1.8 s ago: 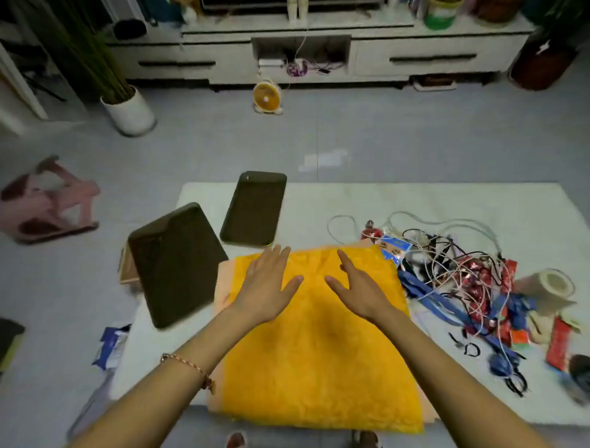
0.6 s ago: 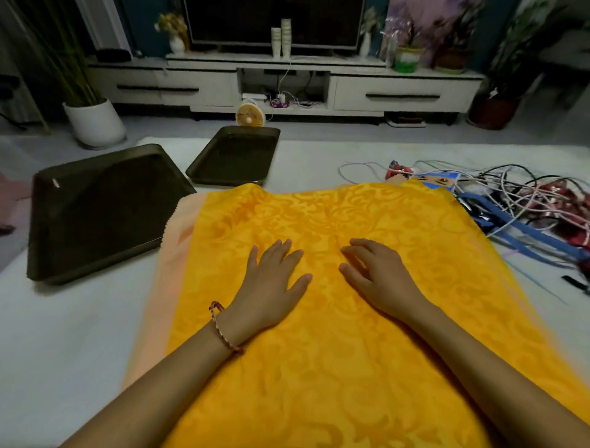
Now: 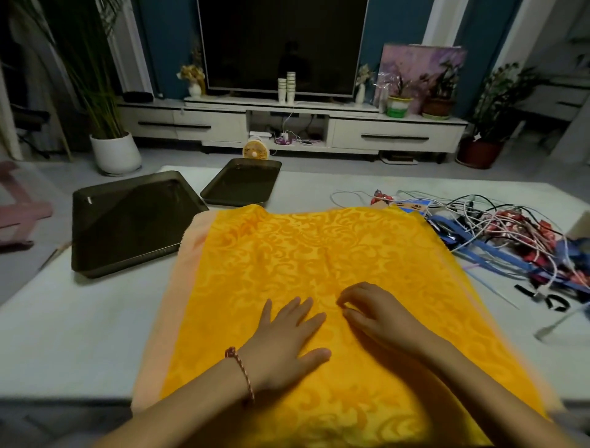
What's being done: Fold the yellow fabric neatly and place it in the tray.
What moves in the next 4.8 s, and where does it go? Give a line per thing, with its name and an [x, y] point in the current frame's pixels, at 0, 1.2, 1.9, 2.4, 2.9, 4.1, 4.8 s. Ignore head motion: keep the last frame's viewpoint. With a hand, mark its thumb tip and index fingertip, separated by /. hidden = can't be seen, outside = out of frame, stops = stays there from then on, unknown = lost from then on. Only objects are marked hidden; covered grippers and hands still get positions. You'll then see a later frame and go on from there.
yellow patterned fabric: [327, 300] [336, 279] [346, 258] [334, 255] [325, 252] [338, 302] [334, 314]
left hand: [326, 348]/[325, 307] [334, 363]/[321, 325] [260, 309]/[250, 318] unknown
right hand: [342, 308]/[334, 299] [368, 371]/[359, 355] [428, 311]/[442, 315] unknown

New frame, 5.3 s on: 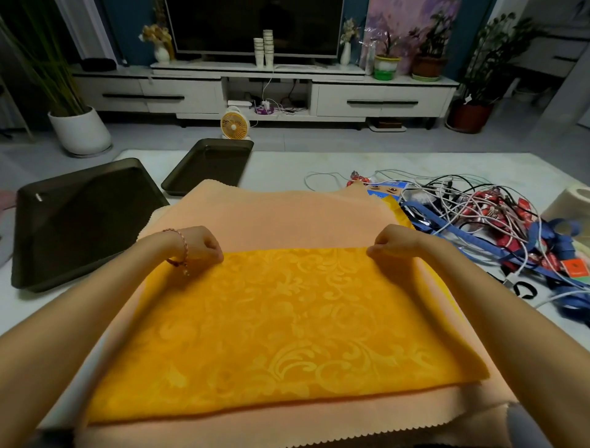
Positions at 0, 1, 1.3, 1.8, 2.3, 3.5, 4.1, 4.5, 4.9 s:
yellow patterned fabric: [290, 325] [283, 322] [305, 321] [309, 324] [306, 330] [314, 321] [376, 303] [386, 316] [380, 319]
left hand: [221, 253]/[220, 257] [238, 251]/[236, 225] [258, 359]/[248, 330] [134, 385]/[122, 374] [149, 346]/[137, 365] [174, 289]/[184, 273] [435, 342]/[432, 295] [327, 382]/[345, 324] [328, 387]/[344, 347]
right hand: [364, 250]/[375, 259] [329, 256]/[319, 234] [252, 326]/[254, 290] [249, 333]/[254, 314] [195, 397]/[189, 336] [385, 304]/[376, 278] [420, 284]/[421, 293] [429, 299]/[438, 307] [435, 295]/[440, 291]

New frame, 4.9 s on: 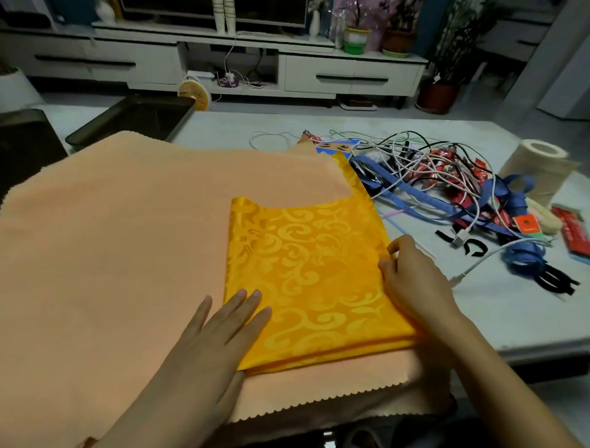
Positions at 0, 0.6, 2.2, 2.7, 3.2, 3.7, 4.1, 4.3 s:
yellow patterned fabric: [313, 282] [318, 276] [310, 281] [294, 268] [274, 262] [264, 270] [273, 266] [274, 268]
left hand: [240, 362]/[268, 314] [285, 331]/[275, 292] [220, 272]/[245, 256] unknown
right hand: [379, 253]/[385, 249] [289, 304]/[287, 258] [297, 311]/[286, 255] [341, 346]/[310, 303] [358, 245]/[351, 241] [338, 239]/[342, 222] [237, 260]/[235, 235] [222, 266]/[229, 229]

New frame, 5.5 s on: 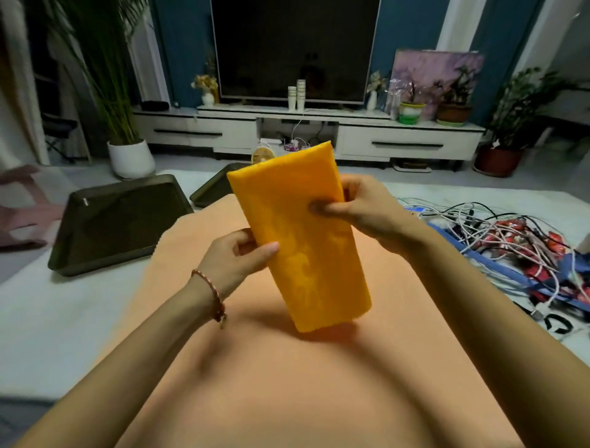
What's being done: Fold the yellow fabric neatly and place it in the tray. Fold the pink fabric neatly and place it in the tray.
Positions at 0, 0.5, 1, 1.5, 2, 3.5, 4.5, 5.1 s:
yellow patterned fabric: [302, 236] [300, 283] [298, 329] [295, 318] [294, 317] [233, 188] stops

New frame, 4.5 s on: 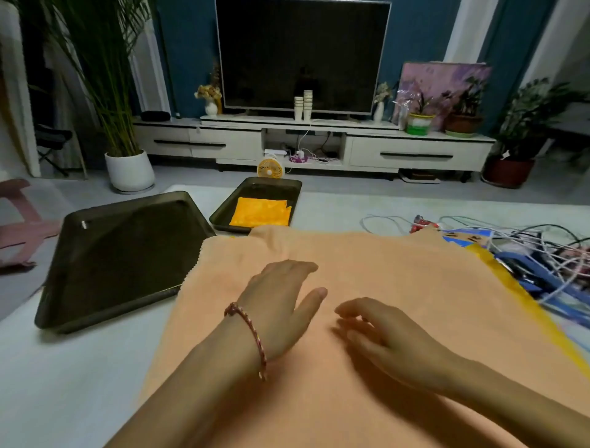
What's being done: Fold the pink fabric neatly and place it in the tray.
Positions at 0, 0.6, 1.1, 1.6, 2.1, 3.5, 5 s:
peach-pink fabric with zigzag edge: [355, 342] [375, 396] [387, 385] [397, 392] [377, 416] [371, 372] [408, 389]
left hand: [330, 282]/[323, 251] outside outside outside [228, 392]/[203, 383] [311, 297]/[290, 258] [247, 408]/[241, 401]
right hand: [344, 327]/[330, 310] outside outside outside [537, 383]/[567, 395] [467, 287]/[478, 262] outside/[275, 385]

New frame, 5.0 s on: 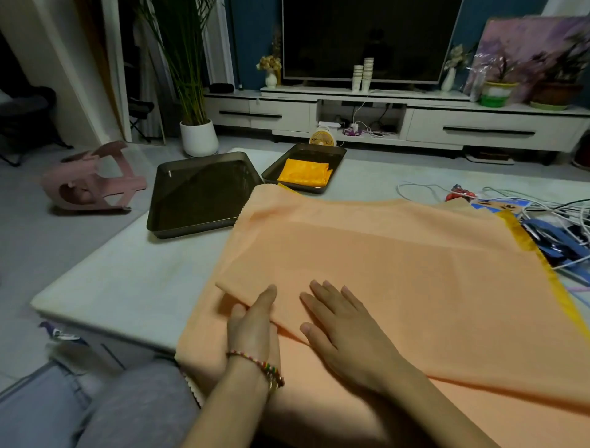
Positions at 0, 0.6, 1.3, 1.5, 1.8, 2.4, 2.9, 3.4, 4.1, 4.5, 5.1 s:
peach-pink fabric with zigzag edge: [396, 300] [392, 299] [472, 269] [474, 314] [474, 316] [483, 317] [488, 318] [486, 319] [485, 325] [486, 323] [492, 312]
left hand: [275, 291]/[271, 286] [249, 290]/[253, 289] [544, 280]/[550, 234] [567, 397]/[563, 338] [490, 414]/[497, 367] [463, 388]/[450, 346] [458, 382]/[430, 339] [461, 383]/[427, 343] [412, 279]/[400, 252] [406, 258]/[401, 233] unknown
right hand: [309, 325]/[296, 282] [423, 351]/[409, 294] [583, 289]/[540, 290] [579, 292]/[549, 313] [547, 317]/[556, 302] [565, 308]/[559, 292] [517, 355]/[486, 300] [487, 312]/[468, 290] [465, 331]/[436, 285] [467, 332]/[437, 283] [467, 349]/[439, 306]

